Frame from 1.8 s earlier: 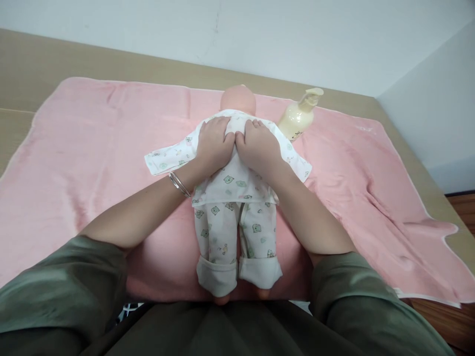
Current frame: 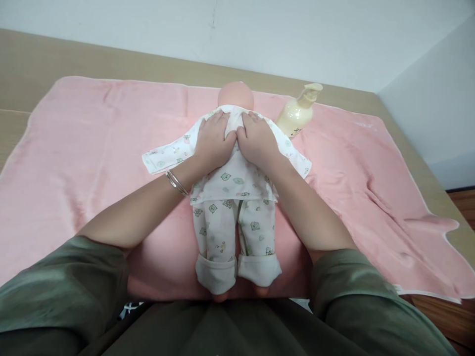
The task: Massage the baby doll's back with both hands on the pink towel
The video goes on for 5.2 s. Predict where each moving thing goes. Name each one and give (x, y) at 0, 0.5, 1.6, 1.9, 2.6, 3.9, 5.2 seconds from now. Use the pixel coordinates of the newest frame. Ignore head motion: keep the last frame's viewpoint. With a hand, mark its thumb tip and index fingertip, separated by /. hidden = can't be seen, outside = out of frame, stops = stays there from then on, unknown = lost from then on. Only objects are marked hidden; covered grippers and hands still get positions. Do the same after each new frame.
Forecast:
left hand: (231, 130)/(233, 113) (231, 130)/(233, 113) (227, 129)/(228, 118) (226, 125)/(227, 118) (227, 124)/(226, 128) (227, 129)/(233, 117) (235, 134)/(232, 130)
right hand: (242, 126)/(241, 114) (241, 126)/(242, 112) (236, 129)/(245, 109) (237, 132)/(242, 127) (234, 133)/(245, 128) (238, 128)/(240, 111) (239, 122)/(242, 121)

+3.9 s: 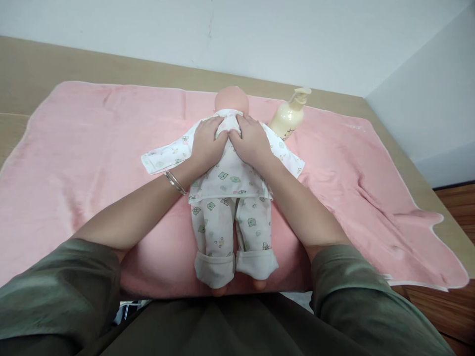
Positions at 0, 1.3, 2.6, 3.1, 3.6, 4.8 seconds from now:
left hand: (224, 130)/(229, 120) (232, 136)/(229, 132) (225, 130)/(228, 133) (232, 135)/(233, 131) (220, 126)/(226, 129) (221, 127)/(226, 127)
right hand: (234, 130)/(236, 114) (236, 124)/(238, 123) (237, 131)/(238, 138) (237, 122)/(238, 121) (231, 130)/(235, 131) (231, 130)/(229, 115)

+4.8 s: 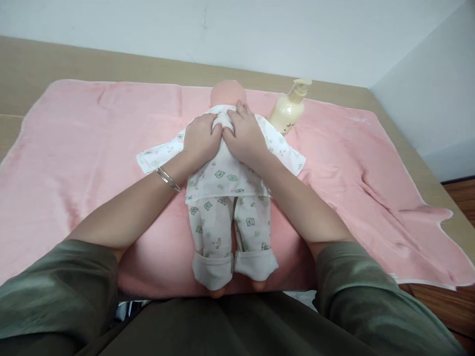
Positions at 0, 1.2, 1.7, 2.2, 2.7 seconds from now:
left hand: (217, 123)/(223, 123) (218, 123)/(224, 121) (270, 143)/(266, 117) (298, 37)/(317, 51) (264, 56)/(282, 83)
right hand: (228, 126)/(226, 110) (236, 123)/(226, 109) (326, 55)/(317, 28) (281, 74)/(279, 40) (272, 80)/(268, 80)

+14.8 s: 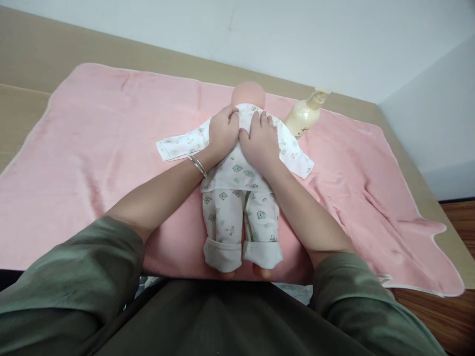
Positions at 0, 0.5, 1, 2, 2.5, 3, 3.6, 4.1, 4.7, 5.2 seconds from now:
left hand: (232, 112)/(241, 113) (232, 115)/(234, 104) (233, 98)/(235, 110) (231, 111)/(239, 114) (248, 125)/(246, 112) (244, 124)/(244, 116) (240, 120)/(242, 115) (249, 130)/(249, 120) (242, 120)/(239, 119) (250, 132)/(249, 119)
right hand: (242, 130)/(251, 111) (247, 120)/(244, 108) (237, 139)/(227, 120) (244, 124)/(236, 111) (255, 123)/(257, 125) (250, 124)/(250, 109) (247, 131)/(252, 120) (250, 121)/(251, 119) (251, 121)/(251, 107) (253, 118)/(254, 121)

